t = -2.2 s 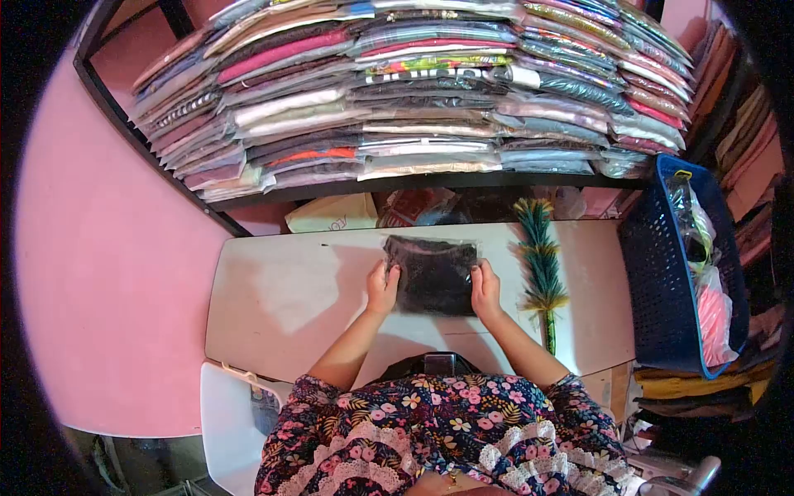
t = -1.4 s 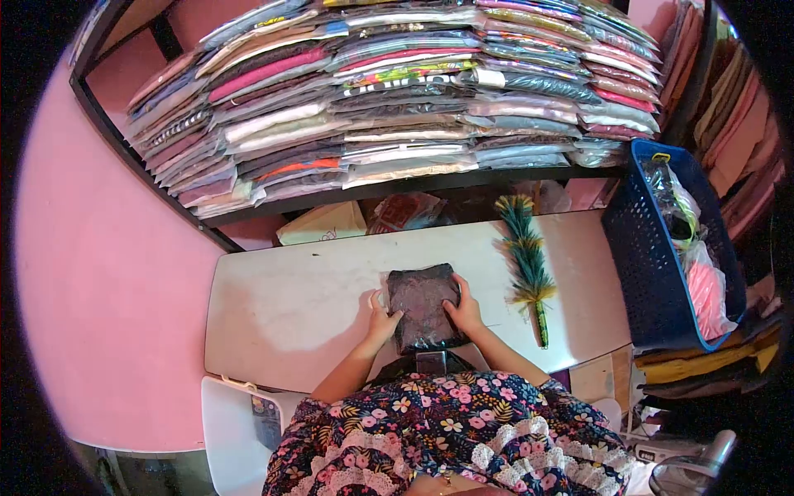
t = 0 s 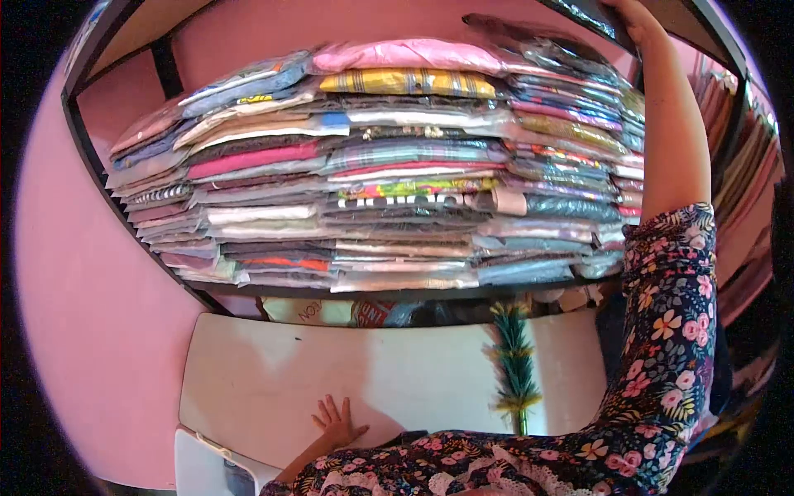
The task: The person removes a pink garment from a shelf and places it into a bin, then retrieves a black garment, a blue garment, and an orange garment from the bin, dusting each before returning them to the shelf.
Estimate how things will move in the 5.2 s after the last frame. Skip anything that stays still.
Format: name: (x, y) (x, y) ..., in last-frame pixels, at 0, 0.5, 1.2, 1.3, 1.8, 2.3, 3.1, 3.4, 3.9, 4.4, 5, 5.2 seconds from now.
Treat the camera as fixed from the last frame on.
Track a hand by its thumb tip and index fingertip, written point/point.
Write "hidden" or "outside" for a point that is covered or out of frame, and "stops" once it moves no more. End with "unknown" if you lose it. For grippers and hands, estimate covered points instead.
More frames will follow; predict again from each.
black garment in clear plastic bag: (581, 15) (528, 21) hidden hidden hidden hidden hidden hidden hidden hidden hidden hidden
bagged blue garment with flower patch: (238, 482) (238, 482) (238, 482) (238, 482) (238, 482) (274, 481) (253, 480) (211, 451) (260, 376) (320, 391) (291, 400) (287, 403)
green and yellow feather duster: (514, 363) (514, 363) (514, 363) (514, 363) (514, 363) (514, 363) (514, 363) (514, 363) (491, 344) (454, 356) (375, 377) (365, 381)
right hand: outside (566, 34)/(545, 27) (419, 339)/(406, 325) (407, 368)/(395, 356) (318, 435)/(308, 408) unknown

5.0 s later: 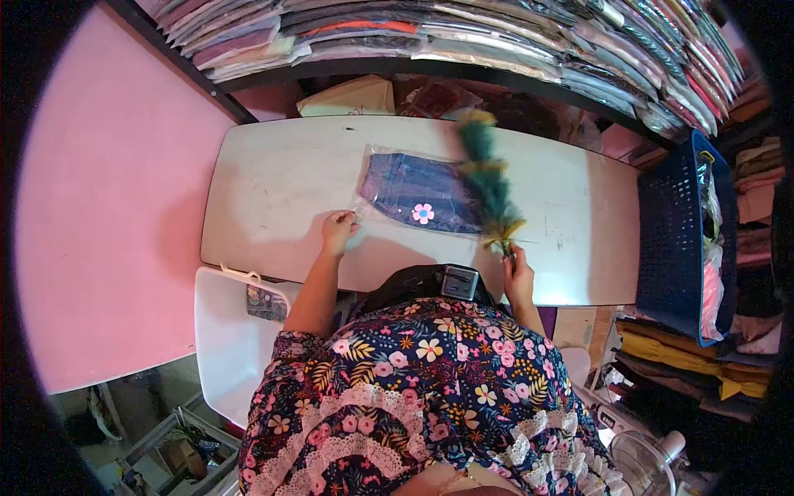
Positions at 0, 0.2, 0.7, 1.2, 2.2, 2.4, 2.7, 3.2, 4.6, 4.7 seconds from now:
bagged blue garment with flower patch: (419, 193) (431, 192) (457, 188) stops
green and yellow feather duster: (489, 186) (471, 190) (416, 212) (485, 173) (437, 206) (469, 186) (421, 202) (470, 181) (472, 181) (433, 195)
left hand: (352, 214)/(352, 213) (355, 217)/(355, 218) (367, 216)/(351, 189) (393, 235)/(389, 206) unknown
right hand: (507, 259)/(511, 244) (509, 257)/(511, 242) (482, 260)/(479, 244) (506, 241)/(512, 225) (503, 270)/(506, 253) (501, 255)/(505, 238) (483, 261)/(484, 242) (499, 250)/(501, 233) (495, 253)/(501, 236) (480, 263)/(482, 246)

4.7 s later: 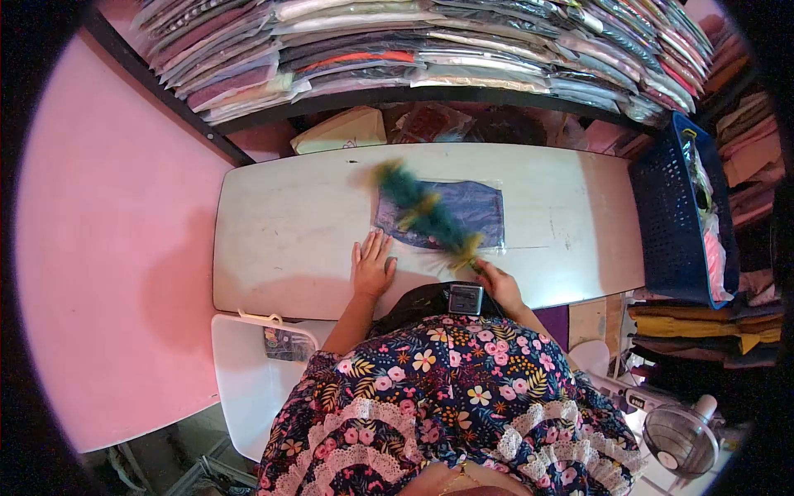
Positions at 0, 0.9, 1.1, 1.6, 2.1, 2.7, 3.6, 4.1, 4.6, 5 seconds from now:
bagged blue garment with flower patch: (449, 211) (448, 213) (439, 212) (495, 187) (441, 213) stops
green and yellow feather duster: (427, 216) (546, 191) (541, 190) (539, 189) (534, 190) (428, 203) (410, 226) (465, 214) (496, 210) (483, 209)
left hand: (394, 260)/(390, 237) (368, 228)/(360, 209) (364, 197)/(351, 183) (417, 192)/(415, 175) (351, 238)/(343, 226) (340, 231)/(339, 227) (387, 247)/(380, 222) unknown
right hand: (479, 276)/(478, 259) (545, 249)/(553, 240) (540, 250)/(549, 240) (539, 249)/(546, 240) (536, 245)/(542, 235) (484, 261)/(483, 245) (477, 270)/(475, 255) (506, 282)/(506, 266) (517, 277)/(521, 263) (511, 279)/(515, 264)

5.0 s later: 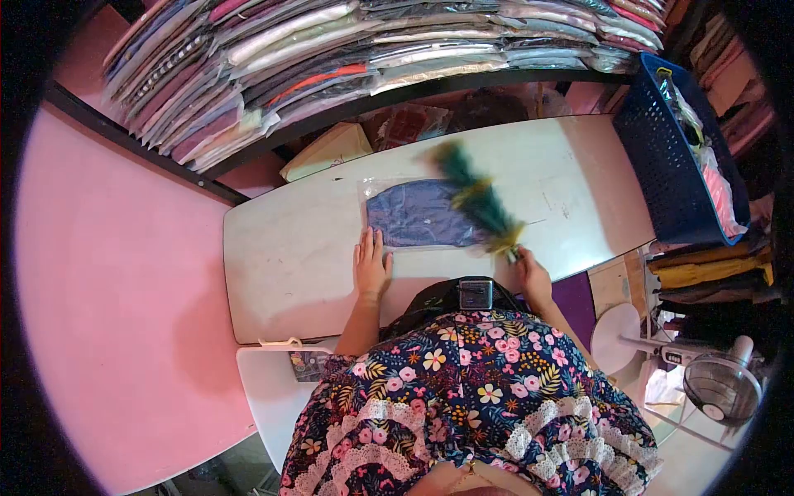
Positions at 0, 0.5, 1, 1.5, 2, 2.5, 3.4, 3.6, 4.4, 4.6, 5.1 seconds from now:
bagged blue garment with flower patch: (427, 213) (427, 213) (427, 213) (427, 213) (427, 213) (427, 213) (427, 213) (424, 213) (390, 236) (390, 235) (380, 234)
green and yellow feather duster: (476, 198) (492, 193) (470, 199) (458, 205) (421, 231) (412, 241) (460, 190) (444, 206) (521, 166) stops
left hand: (388, 254)/(377, 231) (388, 254)/(377, 230) (393, 256)/(382, 233) (391, 255)/(382, 233) (390, 255)/(383, 234) (390, 256)/(383, 234) (387, 256)/(381, 235) (391, 257)/(383, 236) (355, 271)/(343, 257) (380, 274)/(364, 265) (388, 280)/(371, 266)
right hand: (519, 264)/(520, 248) (520, 261)/(523, 244) (508, 268)/(507, 249) (506, 265)/(507, 246) (490, 278)/(485, 260) (489, 276)/(482, 260) (502, 249)/(501, 233) (500, 263)/(497, 244) (490, 223)/(488, 213) (440, 214)/(437, 204) (392, 222)/(391, 204)

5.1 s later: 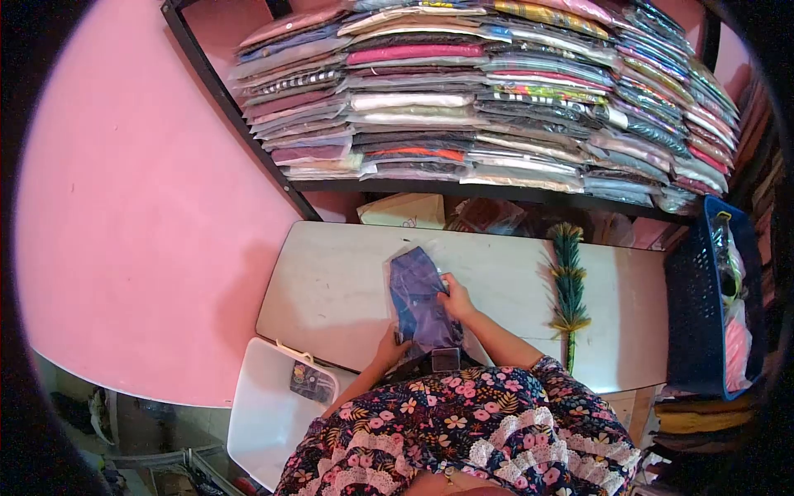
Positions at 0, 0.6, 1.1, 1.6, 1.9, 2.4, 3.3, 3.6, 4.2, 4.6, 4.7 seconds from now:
bagged blue garment with flower patch: (423, 301) (458, 84) outside outside outside outside hidden hidden hidden hidden hidden
bagged orange and dark printed garment: (313, 383) (313, 383) (313, 383) (313, 383) (313, 383) (313, 383) (313, 383) (313, 383) (334, 379) (321, 379) (309, 382)
left hand: (413, 342)/(403, 324) (390, 329)/(360, 308) (391, 333)/(361, 313) unknown
right hand: (438, 296)/(443, 279) (502, 29)/(503, 12) outside outside outside outside (413, 315)/(408, 298) (394, 350)/(387, 324) (379, 361)/(378, 323) (390, 356)/(385, 324) (404, 346)/(402, 321)

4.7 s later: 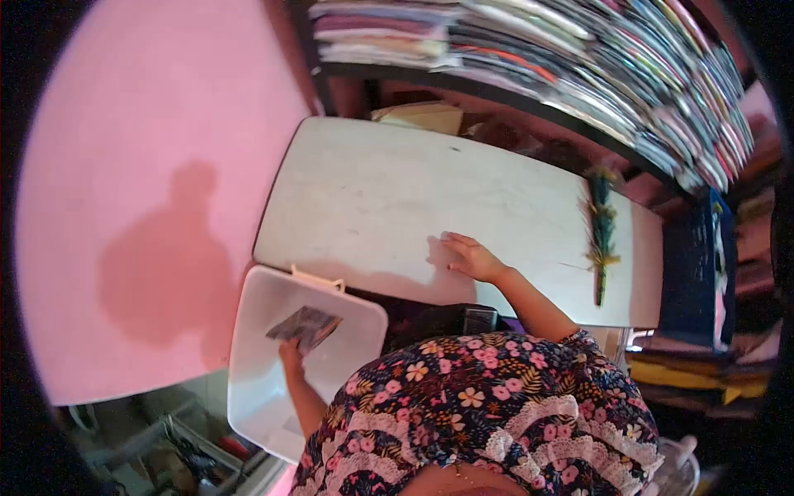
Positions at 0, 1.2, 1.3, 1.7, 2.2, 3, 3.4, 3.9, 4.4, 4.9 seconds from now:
bagged orange and dark printed garment: (305, 329) (488, 217) (490, 225) (506, 232) (530, 238) stops
green and yellow feather duster: (600, 231) (598, 271) (590, 271) (547, 253) (576, 243) (526, 250) (499, 254) (513, 233) (534, 233) (570, 229)
left hand: (296, 336)/(296, 331) (462, 237)/(464, 195) (462, 239)/(468, 207) (454, 217)/(455, 213) (481, 232)/(495, 212) (491, 253)/(499, 237) (478, 232)/(484, 203) (497, 253)/(514, 229) (479, 251)/(493, 240) (480, 251)/(494, 240)
right hand: (450, 272)/(444, 242) (578, 327)/(586, 324) (574, 330)/(582, 325) (546, 325)/(556, 312) (559, 312)/(568, 304) (565, 319)/(569, 307) (551, 308)/(552, 292) (549, 309)/(550, 295) (556, 307)/(563, 293) (569, 297)/(576, 285)

